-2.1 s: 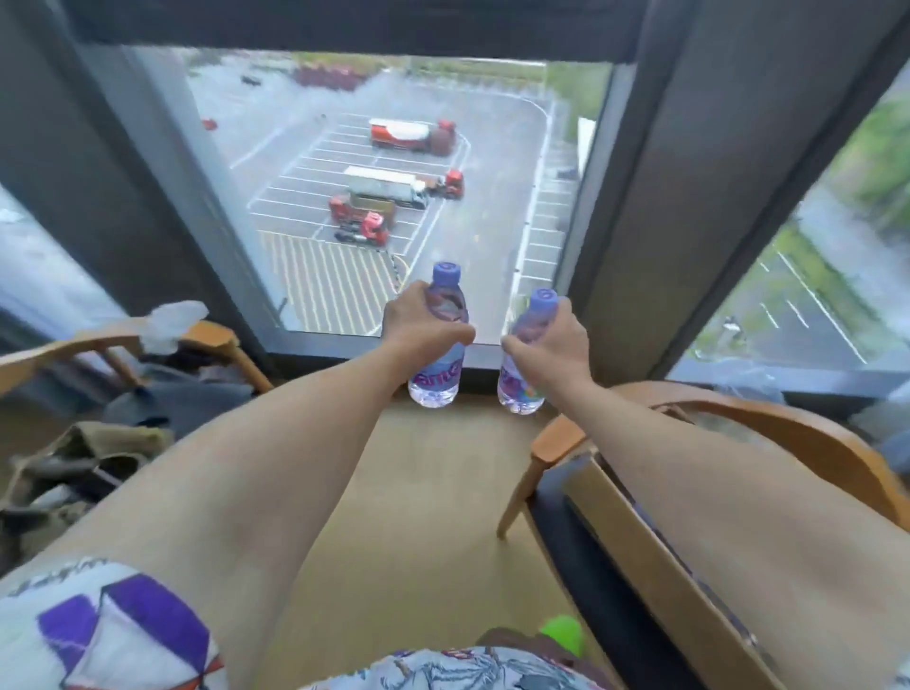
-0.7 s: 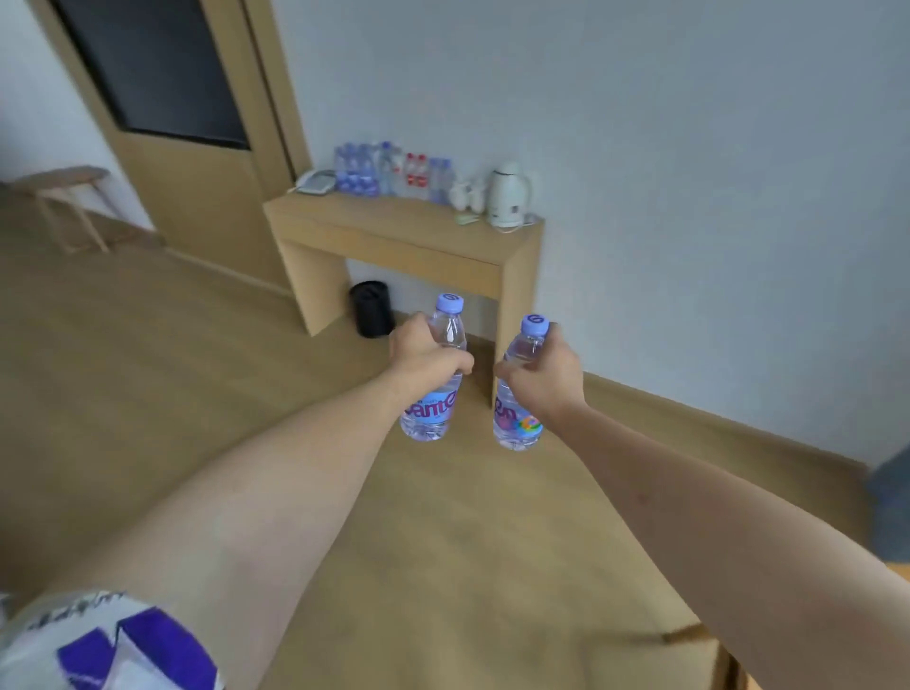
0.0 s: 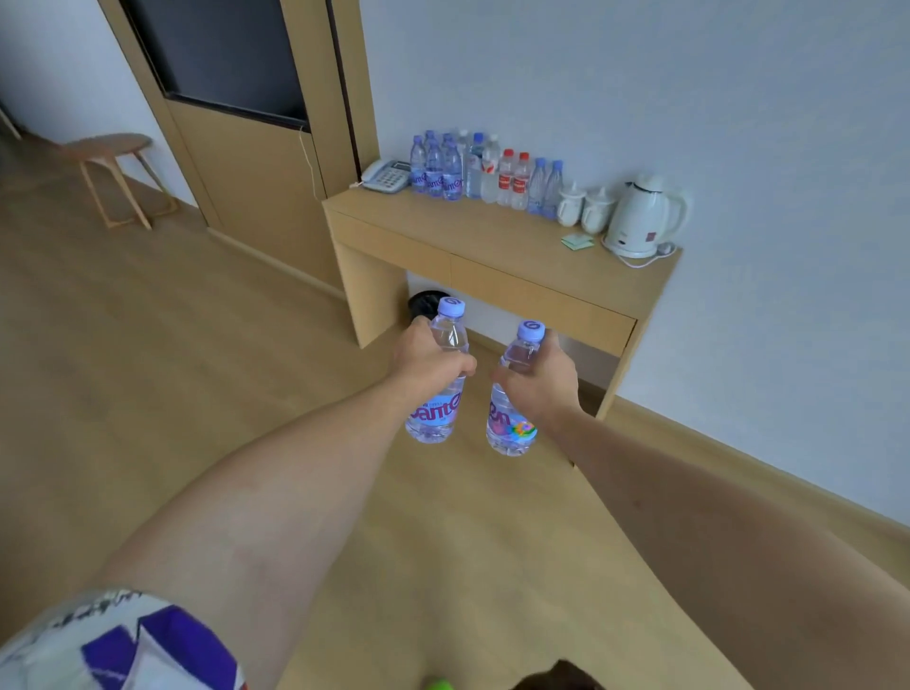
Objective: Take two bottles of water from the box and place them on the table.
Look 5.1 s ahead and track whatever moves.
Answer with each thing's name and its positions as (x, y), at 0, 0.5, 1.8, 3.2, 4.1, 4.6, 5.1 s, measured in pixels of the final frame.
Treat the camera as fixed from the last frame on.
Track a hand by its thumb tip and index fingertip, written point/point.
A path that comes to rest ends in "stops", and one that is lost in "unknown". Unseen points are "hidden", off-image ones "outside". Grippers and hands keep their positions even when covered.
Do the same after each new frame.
clear water bottle with purple cap: (438, 373) (418, 276) (438, 177) (459, 160) stops
clear water bottle with purple cap: (516, 391) (470, 287) (467, 183) (487, 171) (480, 173) stops
left hand: (471, 365)/(448, 341) (441, 272)/(427, 259) (457, 177)/(452, 173) (469, 158)/(466, 152) (469, 156)/(471, 152) stops
right hand: (498, 370)/(521, 355) (453, 270)/(475, 263) (457, 179)/(470, 169) (483, 163)/(496, 161) stops

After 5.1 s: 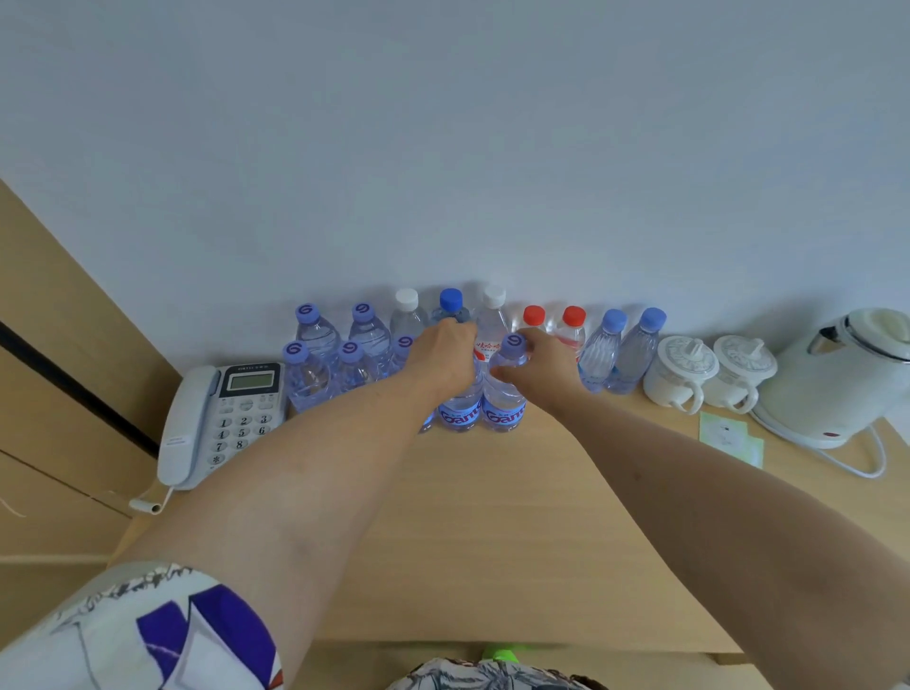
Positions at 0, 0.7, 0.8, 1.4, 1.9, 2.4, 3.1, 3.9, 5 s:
clear water bottle with purple cap: (459, 394) (460, 371) (460, 371) hidden hidden hidden hidden hidden hidden
left hand: (459, 356)/(462, 341) (639, 426)/(645, 358) (707, 472)/(722, 393) outside unknown
right hand: (497, 367)/(511, 348) (649, 465)/(715, 409) (714, 507)/(794, 453) outside unknown

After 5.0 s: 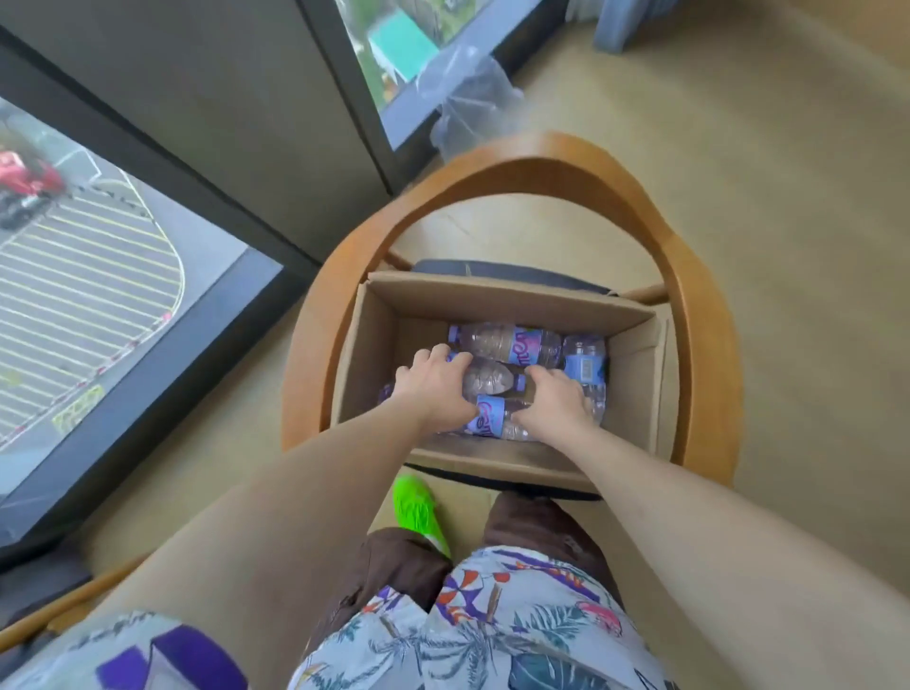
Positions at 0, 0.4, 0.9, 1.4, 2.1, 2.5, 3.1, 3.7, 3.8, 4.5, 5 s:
clear water bottle with purple cap: (395, 394) (422, 404) (426, 408) (458, 405) (432, 382) (413, 371) (250, 278) outside outside outside outside
clear water bottle with purple cap: (502, 418) (508, 418) (508, 419) (497, 404) (474, 395) (470, 378) (402, 257) outside outside outside outside
left hand: (473, 406)/(466, 357) (459, 428)/(470, 406) (454, 430)/(474, 413) (448, 414)/(467, 393) (458, 389)/(457, 365) (436, 375)/(438, 355) (275, 222)/(269, 221) outside outside unknown
right hand: (517, 413)/(528, 371) (515, 427)/(525, 409) (518, 443)/(526, 414) (481, 412)/(507, 371) (461, 382)/(476, 371) (453, 358)/(468, 350) (364, 199)/(383, 197) outside outside unknown

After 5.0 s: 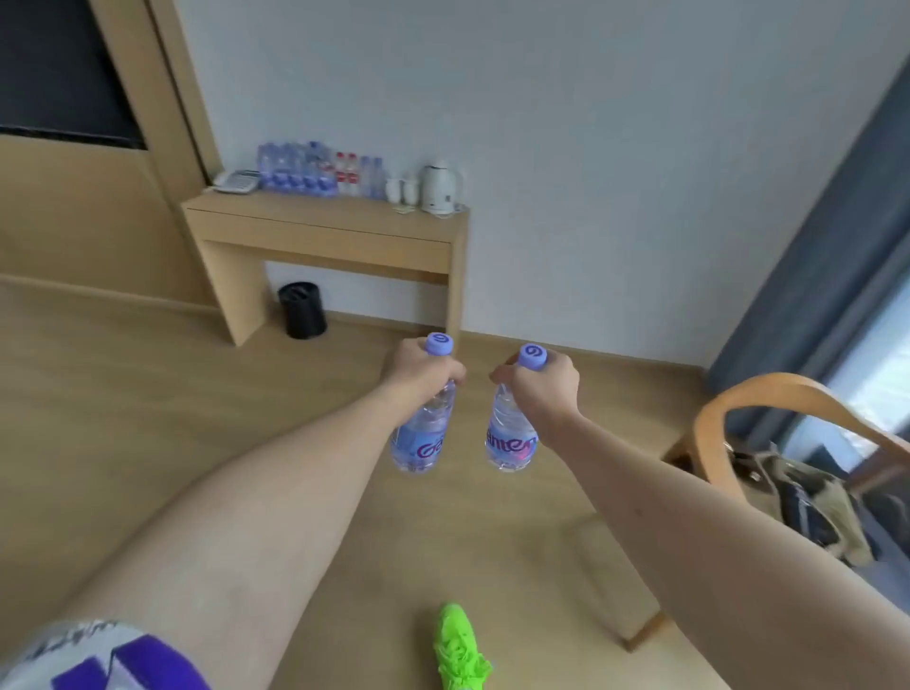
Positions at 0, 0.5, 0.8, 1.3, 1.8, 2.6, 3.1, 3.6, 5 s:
clear water bottle with purple cap: (425, 407) (329, 263) (295, 233) (251, 184) (283, 167) (325, 164) (337, 160) stops
clear water bottle with purple cap: (516, 411) (384, 263) (341, 241) (285, 191) (312, 175) (342, 164) (350, 161) stops
left hand: (462, 377)/(452, 373) (352, 258)/(343, 255) (316, 232)/(308, 230) (278, 186)/(275, 192) (305, 171)/(303, 174) (342, 173)/(341, 174) (353, 173)/(351, 168) (351, 169)/(346, 162) (345, 169)/(345, 161)
right hand: (497, 377)/(503, 377) (374, 255)/(378, 256) (335, 232)/(337, 236) (288, 193)/(291, 193) (312, 176)/(316, 178) (347, 171)/(351, 173) (354, 168)/(359, 173) (351, 161)/(363, 170) (350, 166)/(358, 165)

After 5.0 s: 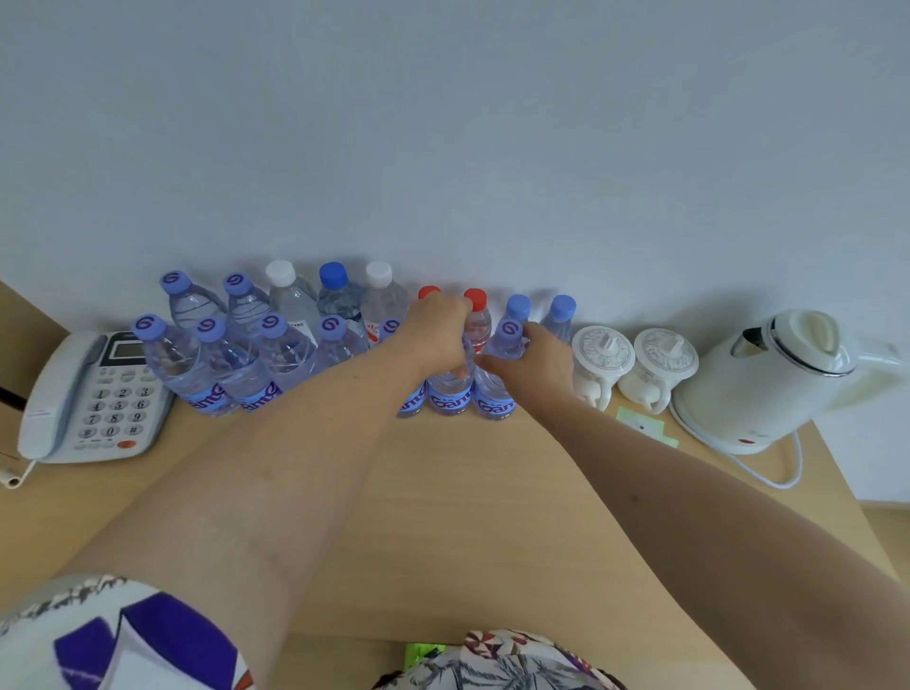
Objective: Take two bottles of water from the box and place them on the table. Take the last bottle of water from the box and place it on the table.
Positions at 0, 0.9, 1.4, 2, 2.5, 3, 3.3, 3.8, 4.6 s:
clear water bottle with purple cap: (451, 376) (472, 377) hidden hidden hidden hidden hidden hidden hidden
clear water bottle with purple cap: (498, 373) (534, 374) hidden hidden hidden hidden hidden hidden hidden
left hand: (462, 366)/(457, 334) (758, 468)/(792, 398) outside unknown
right hand: (480, 355)/(504, 346) (771, 505)/(842, 447) outside unknown

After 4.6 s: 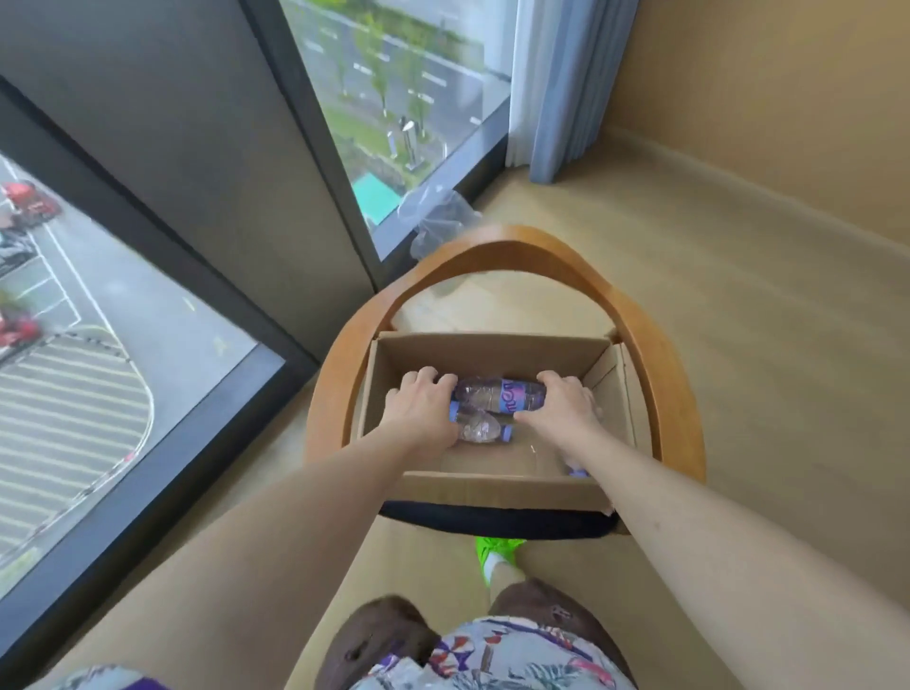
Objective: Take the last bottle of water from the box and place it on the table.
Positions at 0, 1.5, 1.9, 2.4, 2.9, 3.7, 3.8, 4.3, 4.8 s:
clear water bottle with purple cap: (471, 425) (454, 460) (444, 431) (325, 423) outside hidden hidden hidden hidden
clear water bottle with purple cap: (498, 396) (500, 418) (512, 425) (410, 408) outside hidden hidden hidden hidden
left hand: (459, 422)/(452, 376) (448, 466)/(450, 446) (433, 455)/(431, 424) (362, 443)/(318, 415) outside unknown
right hand: (513, 412)/(538, 384) (495, 441)/(509, 413) (506, 452)/(518, 420) (404, 449)/(418, 396) outside unknown

